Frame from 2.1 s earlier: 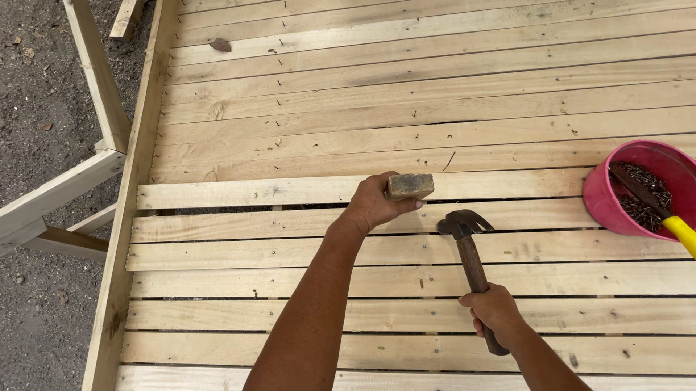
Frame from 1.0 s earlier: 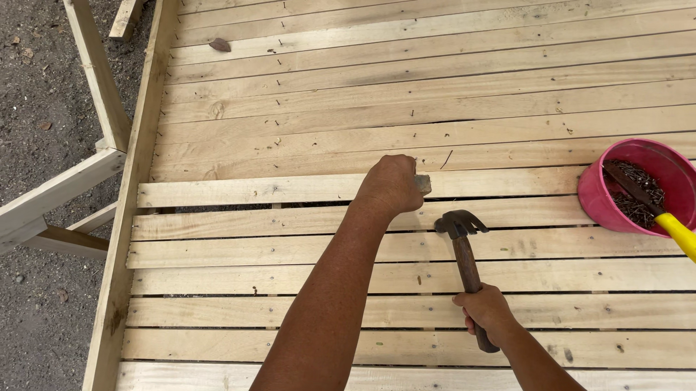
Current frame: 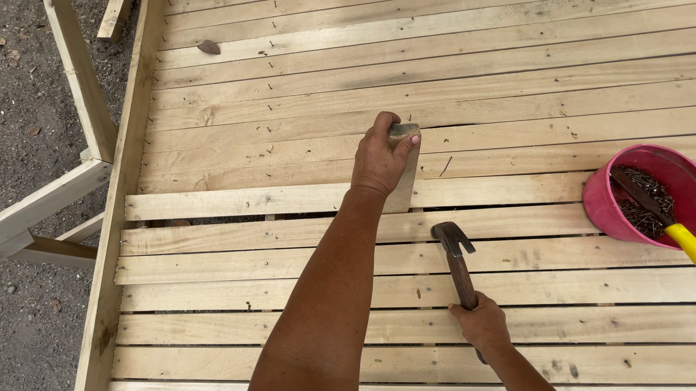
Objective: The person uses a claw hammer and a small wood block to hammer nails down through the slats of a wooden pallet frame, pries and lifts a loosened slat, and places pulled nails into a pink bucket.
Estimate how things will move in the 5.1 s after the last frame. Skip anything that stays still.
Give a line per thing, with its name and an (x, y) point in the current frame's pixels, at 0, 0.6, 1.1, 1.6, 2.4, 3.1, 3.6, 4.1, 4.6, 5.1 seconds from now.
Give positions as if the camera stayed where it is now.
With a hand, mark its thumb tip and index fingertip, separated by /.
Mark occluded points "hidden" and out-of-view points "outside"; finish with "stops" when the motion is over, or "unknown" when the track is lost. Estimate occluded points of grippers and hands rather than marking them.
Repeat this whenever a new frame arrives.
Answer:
claw hammer with wooden handle: (461, 277) (459, 265) (458, 258) (495, 176) (461, 221) (463, 223) (484, 219) (461, 231) (464, 247) (464, 254)
wedge-shaped wood block: (403, 168) (375, 158) (402, 160) (411, 181) (410, 199) (407, 203) (408, 196) (403, 198) stops
left hand: (421, 133)/(400, 120) (364, 106)/(343, 103) (416, 146)/(394, 123) (421, 183)/(410, 163) (421, 196)/(411, 178) (419, 202)/(409, 182) (406, 205)/(399, 186) (407, 210)/(400, 189) (379, 230)/(372, 216) (365, 230)/(366, 214)
right hand: (449, 307)/(460, 310) (448, 293)/(456, 302) (445, 291)/(455, 298) (456, 228)/(470, 239) (454, 267)/(471, 273) (452, 273)/(473, 282) (456, 269)/(469, 277) (449, 277)/(466, 285) (454, 284)/(465, 287) (455, 286)/(467, 290)

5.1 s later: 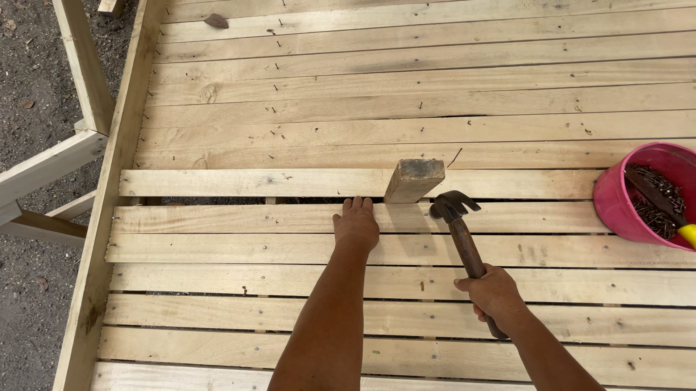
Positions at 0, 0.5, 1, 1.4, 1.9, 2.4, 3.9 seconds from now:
claw hammer with wooden handle: (467, 250) (468, 272) (453, 256) (505, 223) (467, 258) (462, 257) (458, 229)
wedge-shaped wood block: (413, 180) (413, 180) (413, 180) (413, 180) (413, 180) (393, 192) (379, 100)
left hand: (366, 221)/(368, 205) (368, 228)/(366, 200) (370, 230)/(367, 206) (370, 227)/(368, 205) (405, 215)/(387, 170) (410, 212)/(406, 186) (391, 85)/(371, 77)
right hand: (457, 282)/(468, 286) (455, 300)/(468, 307) (461, 299)/(466, 301) (466, 255)/(471, 265) (462, 293)/(470, 295) (467, 295)/(468, 294) (449, 261)/(467, 271)

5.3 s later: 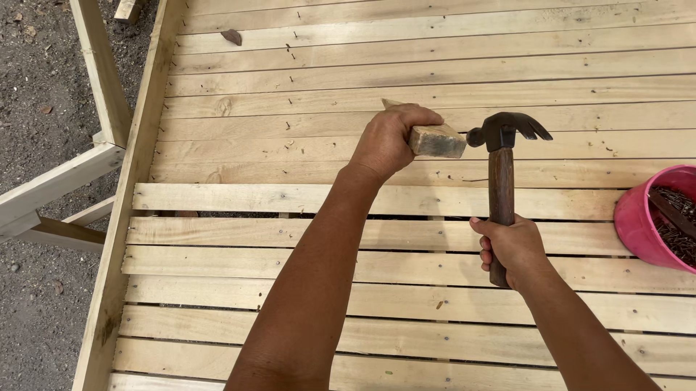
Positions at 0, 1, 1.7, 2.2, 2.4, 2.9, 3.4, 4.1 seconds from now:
claw hammer with wooden handle: (501, 190) (472, 227) (483, 237) (486, 244) (489, 247) (494, 255) (503, 255) (496, 263)
wedge-shaped wood block: (426, 135) (366, 145) stops
long pale wooden slat: (446, 201) (443, 200) (442, 201) (439, 200) (439, 199) (442, 194) (443, 196) (421, 202)
left hand: (427, 147)/(439, 123) (354, 196)/(357, 186) (357, 210)/(356, 187) (364, 202)/(356, 181) (369, 189)/(357, 177) (357, 179)/(357, 167) (364, 183)/(360, 175) (364, 193)/(366, 185)
right hand: (471, 221)/(481, 230) (451, 255)/(462, 264) (460, 262)/(471, 273) (463, 262)/(468, 271) (464, 261)/(472, 274) (462, 266)/(473, 278) (479, 274)/(502, 276) (389, 191)/(412, 155)

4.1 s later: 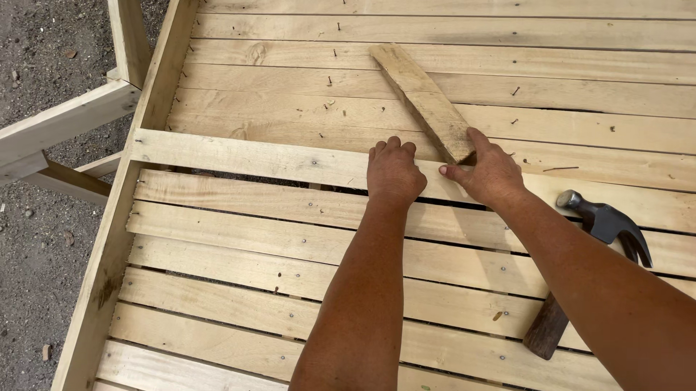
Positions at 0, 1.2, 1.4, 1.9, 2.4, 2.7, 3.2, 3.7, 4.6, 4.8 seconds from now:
claw hammer with wooden handle: (579, 272) (579, 272) (579, 272) (579, 272) (579, 272) (579, 272) (579, 272) (579, 272) (565, 269) (561, 276)
wedge-shaped wood block: (426, 104) (522, 86) (526, 88) (472, 97) (464, 111) (459, 118) (457, 140) (474, 136) (513, 130) (513, 129)
long pale wooden slat: (478, 187) (508, 187) (507, 189) (511, 191) (512, 190) (513, 190) (489, 193) stops
left hand: (408, 171)/(411, 162) (404, 166)/(410, 161) (406, 169)/(410, 164) (407, 171)/(413, 167) (407, 171)/(413, 166) (408, 175)/(415, 169) (403, 184)/(410, 174) (418, 114)/(424, 108) (511, 118)/(482, 145) (499, 119)/(479, 150)
right hand: (439, 171)/(471, 131) outside/(597, 40) outside/(598, 31) (462, 24)/(493, 38) (457, 58)/(477, 53) (457, 64)/(476, 69) (449, 112)/(477, 123) (487, 92)/(485, 138) (527, 292)/(553, 293) (524, 292)/(522, 293)

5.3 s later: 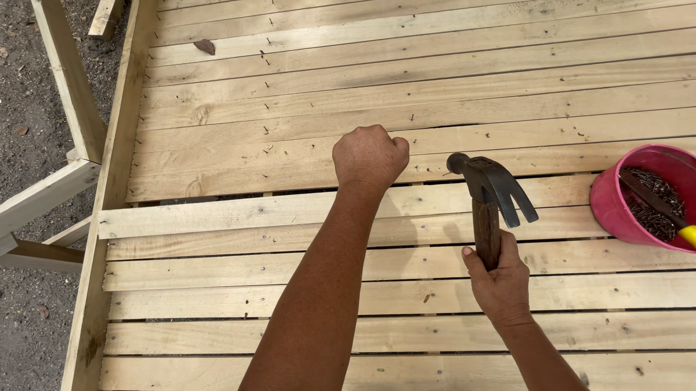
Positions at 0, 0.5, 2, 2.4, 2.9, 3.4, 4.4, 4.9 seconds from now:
claw hammer with wooden handle: (486, 215) (454, 224) (451, 229) (452, 231) (449, 229) (450, 229) (468, 192) (449, 229)
wedge-shaped wood block: (378, 163) (378, 166) (353, 153) (350, 158) (426, 157) (369, 163) (400, 144) (395, 154)
left hand: (391, 143)/(381, 167) (395, 144)/(384, 168) (359, 147)/(355, 121) (363, 157)/(357, 128) (427, 169)/(436, 147) (375, 169)/(374, 142) (414, 143)/(414, 107) (402, 154)/(405, 118)
right hand: (466, 251)/(482, 240) (447, 253)/(461, 250) (455, 263)/(461, 254) (454, 265)/(461, 255) (449, 264)/(455, 254) (451, 263)/(458, 256) (451, 229)/(462, 229) (454, 264)/(459, 254)

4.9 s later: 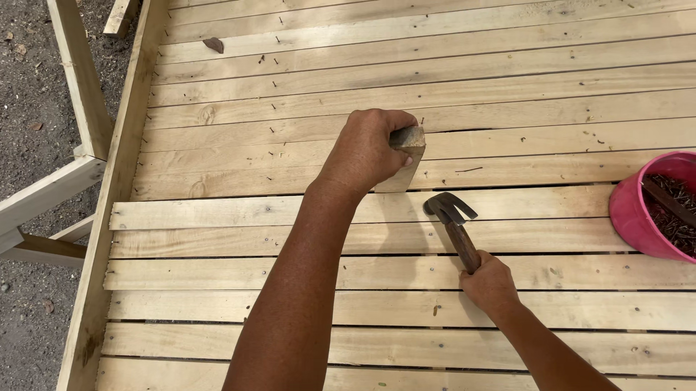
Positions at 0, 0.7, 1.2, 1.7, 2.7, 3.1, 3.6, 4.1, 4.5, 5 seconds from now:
claw hammer with wooden handle: (459, 237) (460, 239) (458, 237) (463, 169) (499, 169) (483, 220) (494, 124) (453, 152) (454, 147) (507, 148)
wedge-shaped wood block: (403, 157) (385, 134) (378, 123) (374, 124) (407, 130) (409, 135) (393, 130) (396, 133) (398, 134) (402, 151)
left hand: (411, 157)/(416, 120) (391, 141)/(390, 106) (383, 120)/(378, 82) (380, 130)/(358, 73) (411, 144)/(413, 110) (403, 150)/(407, 122) (401, 140)/(389, 113) (406, 144)/(393, 115) (410, 144)/(400, 116) (411, 172)/(407, 144)
right hand: (463, 273)/(469, 263) (460, 276)/(467, 267) (460, 276)/(467, 265) (441, 209)/(454, 209) (472, 213)/(490, 220) (472, 251)/(486, 245) (453, 180)/(474, 188) (441, 201)/(452, 191) (446, 194)/(463, 190) (476, 191)/(493, 195)

